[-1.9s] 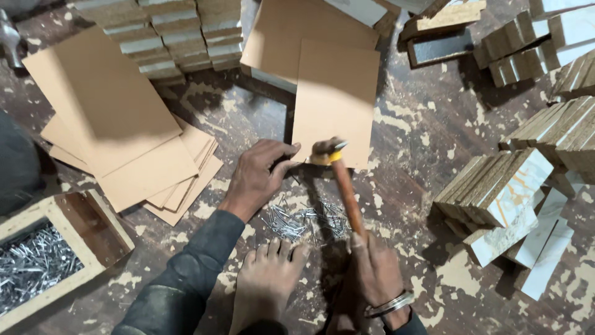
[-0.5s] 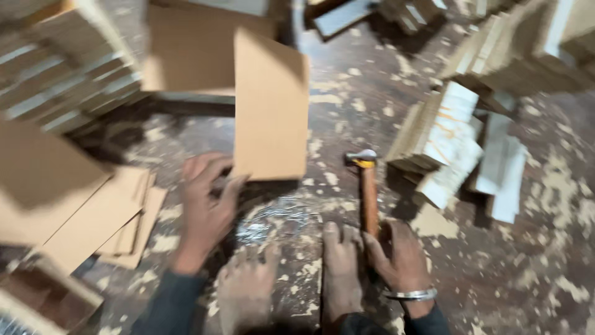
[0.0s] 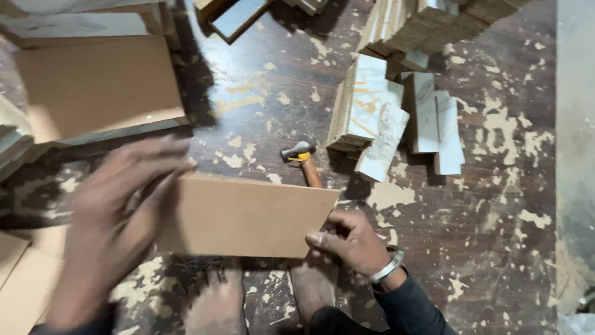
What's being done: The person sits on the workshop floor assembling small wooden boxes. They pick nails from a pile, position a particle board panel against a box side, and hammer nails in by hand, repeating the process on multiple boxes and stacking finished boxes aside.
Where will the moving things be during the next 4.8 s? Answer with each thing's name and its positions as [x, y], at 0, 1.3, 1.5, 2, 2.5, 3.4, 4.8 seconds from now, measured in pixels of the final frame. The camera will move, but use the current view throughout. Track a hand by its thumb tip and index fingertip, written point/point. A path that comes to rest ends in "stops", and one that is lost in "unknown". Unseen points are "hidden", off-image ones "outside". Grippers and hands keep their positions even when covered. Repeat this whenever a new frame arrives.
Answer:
wooden-handled hammer: [311, 177] [311, 177] [311, 177] [311, 177] [311, 177] [311, 177] [322, 205]
tan rectangular box panel: [244, 216] [240, 134] [233, 133] [230, 130] [233, 130] [238, 130] [240, 129]
marble-faced particle board strip: [383, 143] [391, 201] [297, 217] [254, 193] [253, 189] hidden hidden
left hand: [168, 182]/[181, 157] [204, 184]/[220, 186] [200, 185]/[211, 184] [201, 192]/[205, 186] [206, 194]/[202, 181] [189, 199]/[198, 197] [226, 233]/[226, 225]
right hand: [313, 231]/[310, 216] [412, 231]/[398, 215] [336, 224]/[322, 217] [291, 183]/[284, 179] [282, 188]/[289, 170] [285, 183]/[293, 178] [338, 230]/[334, 233]

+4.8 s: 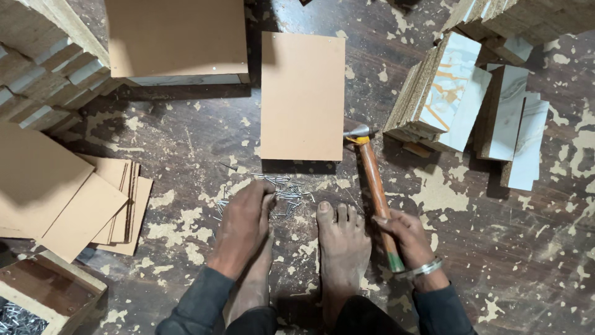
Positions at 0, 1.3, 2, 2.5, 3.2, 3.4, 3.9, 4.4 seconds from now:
wooden-handled hammer: [376, 191] [381, 211] [390, 205] [381, 217] [381, 217] [381, 217] [391, 212] [378, 215]
left hand: [269, 199]/[270, 191] [328, 157]/[334, 149] [330, 160]/[329, 151] [259, 165]/[266, 146] [247, 157]/[260, 145] stops
right hand: [380, 221]/[375, 223] [379, 253]/[391, 240] [386, 240]/[387, 239] [341, 172]/[349, 154] [342, 160]/[344, 154] [343, 162]/[351, 154] [380, 233]/[387, 226] [383, 253]/[386, 242]

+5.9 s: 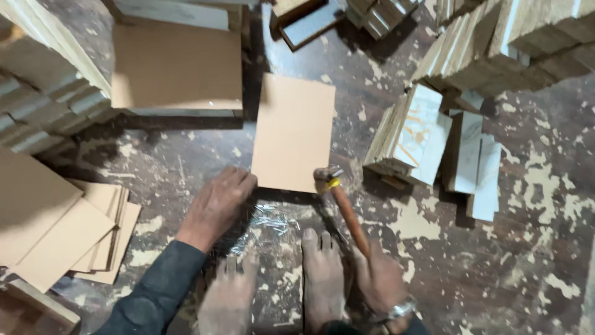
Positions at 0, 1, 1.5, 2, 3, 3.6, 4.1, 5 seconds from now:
wooden-handled hammer: [351, 221] [359, 247] [357, 243] [325, 231] [330, 225] [328, 224] [329, 234] [315, 218]
small steel nail: hidden hidden [249, 223] [265, 185] stops
left hand: [232, 188]/[247, 181] [247, 222]/[246, 220] [240, 225]/[248, 219] [258, 187]/[257, 179] [253, 191]/[254, 172] [248, 187]/[245, 161] [252, 188]/[252, 175] [249, 188]/[247, 175]
right hand: [359, 259]/[367, 240] [359, 278]/[361, 269] [358, 276]/[358, 270] [333, 263]/[335, 249] [338, 253]/[340, 247] [333, 252]/[336, 248] [332, 254]/[333, 252] [327, 248]/[336, 243]

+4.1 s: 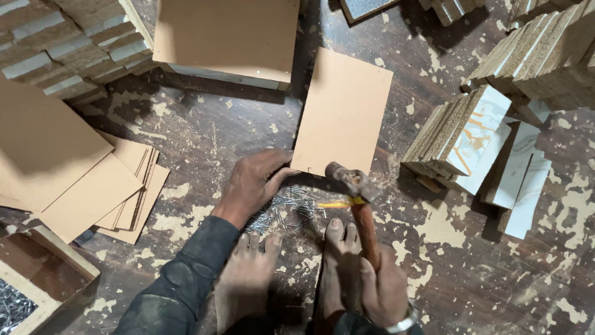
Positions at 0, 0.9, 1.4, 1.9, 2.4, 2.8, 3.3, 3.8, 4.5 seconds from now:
wooden-handled hammer: [366, 231] [350, 211] [353, 209] [399, 254] [417, 251] stops
tan rectangular box panel: [341, 114] [343, 118] [347, 119] [348, 121] [354, 132] [348, 140] [337, 152] [334, 138] [337, 133]
marble-faced particle board strip: hidden hidden hidden hidden [348, 194] [338, 202] [327, 216] [294, 182] hidden
left hand: [293, 171]/[295, 157] [290, 171]/[291, 156] [295, 176]/[293, 157] [310, 176]/[306, 163] [322, 174]/[317, 164] [310, 183]/[309, 175] [292, 202]/[296, 187] [305, 179]/[259, 125] [313, 185]/[273, 118]
right hand: [363, 252]/[363, 249] [356, 243]/[364, 239] [364, 249]/[366, 239] [395, 269]/[406, 259] [391, 197]/[384, 187] [385, 207]/[380, 196] [369, 219]/[365, 207] [336, 220]/[338, 191] [310, 220]/[319, 181]

